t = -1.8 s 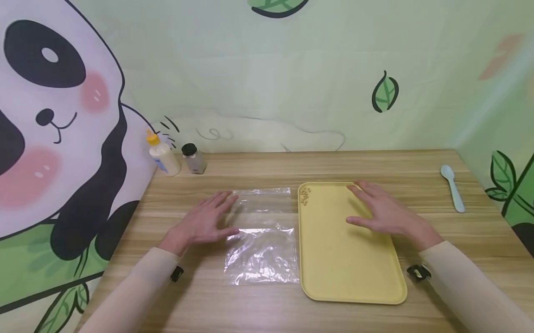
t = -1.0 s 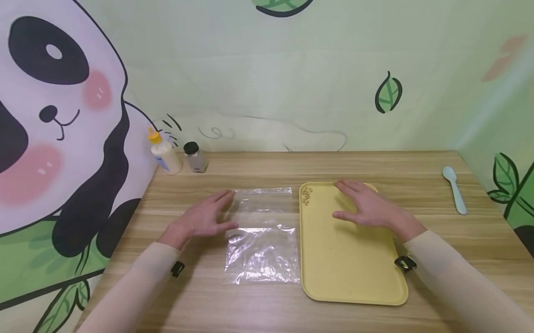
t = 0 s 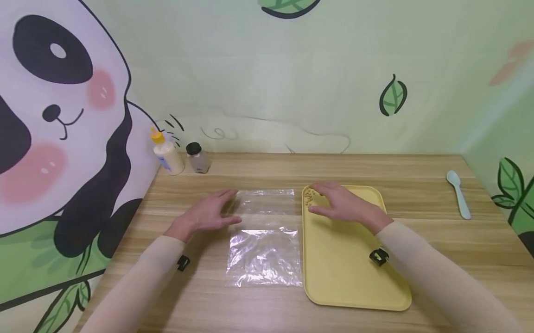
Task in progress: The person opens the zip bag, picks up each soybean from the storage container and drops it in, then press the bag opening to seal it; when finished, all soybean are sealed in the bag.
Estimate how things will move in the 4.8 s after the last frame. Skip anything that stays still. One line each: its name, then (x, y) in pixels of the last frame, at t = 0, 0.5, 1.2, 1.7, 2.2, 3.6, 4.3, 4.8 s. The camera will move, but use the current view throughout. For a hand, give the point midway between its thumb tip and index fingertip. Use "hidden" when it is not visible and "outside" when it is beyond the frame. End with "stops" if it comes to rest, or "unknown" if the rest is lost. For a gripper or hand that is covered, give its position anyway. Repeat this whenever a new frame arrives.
right hand: (304, 194) (294, 192) (287, 192) (285, 189) (284, 188) (286, 194) stops

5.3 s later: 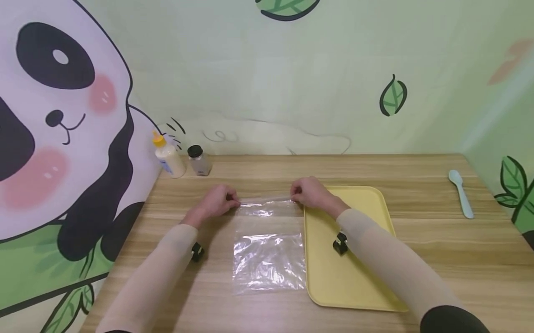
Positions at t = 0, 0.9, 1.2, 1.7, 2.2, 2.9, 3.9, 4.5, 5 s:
clear plastic zip bag: (270, 242) (269, 241) (271, 240) (271, 235) (274, 228) (284, 225) (302, 227) stops
left hand: (238, 202) (238, 198) (239, 196) (240, 193) (242, 188) (248, 188) (260, 191) stops
right hand: (287, 196) (291, 193) (293, 192) (299, 191) (306, 187) (319, 186) (339, 188) stops

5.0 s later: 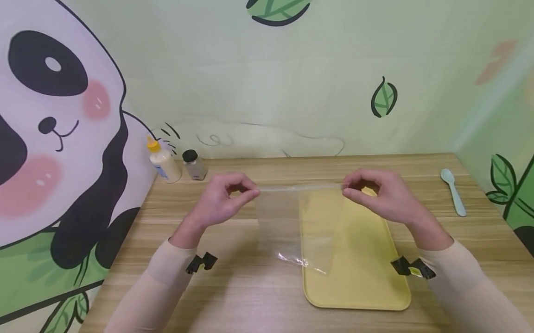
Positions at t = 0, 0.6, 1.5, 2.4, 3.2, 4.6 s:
left hand: (256, 193) (255, 194) (258, 196) (257, 197) (257, 199) (259, 205)
right hand: (336, 189) (322, 180) (303, 183) (297, 190) (295, 195) (295, 198)

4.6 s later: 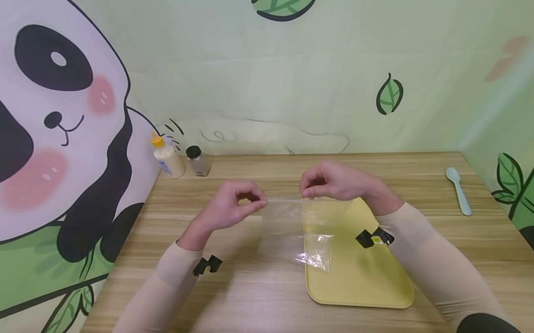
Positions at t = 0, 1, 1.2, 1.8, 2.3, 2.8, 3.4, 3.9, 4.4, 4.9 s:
clear plastic zip bag: (299, 232) (301, 232) (301, 233) (300, 233) (299, 234) (299, 235) (298, 231) (302, 228) (313, 231) (314, 231)
left hand: (263, 202) (279, 195) (282, 196) (289, 198) (289, 200) (290, 206) (292, 212) (292, 222) (294, 233) (288, 229)
right hand: (299, 195) (298, 194) (298, 194) (297, 195) (296, 197) (297, 198) (297, 192) (298, 188) (297, 184) (299, 182)

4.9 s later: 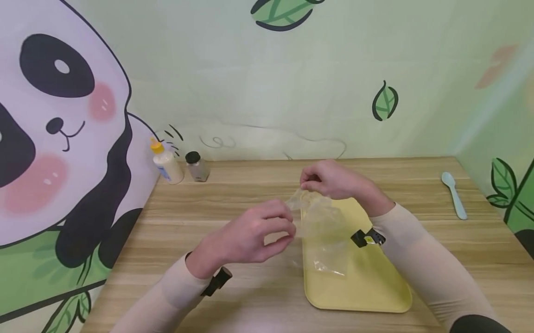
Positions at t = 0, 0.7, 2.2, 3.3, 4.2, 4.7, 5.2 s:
clear plastic zip bag: (313, 234) (310, 230) (308, 235) (304, 227) (305, 226) (303, 228) (294, 226)
left hand: (287, 232) (287, 227) (289, 240) (286, 207) (278, 205) (275, 209) (267, 208)

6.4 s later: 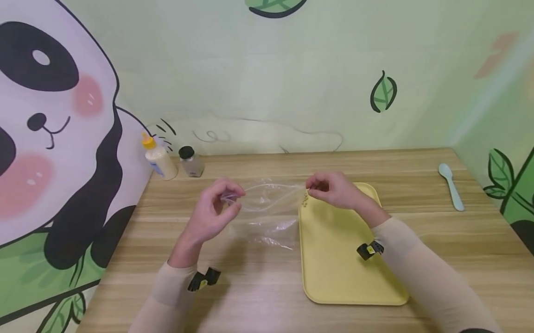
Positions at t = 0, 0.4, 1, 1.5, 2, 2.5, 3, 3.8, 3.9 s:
right hand: (302, 190) (301, 196) (299, 200) stops

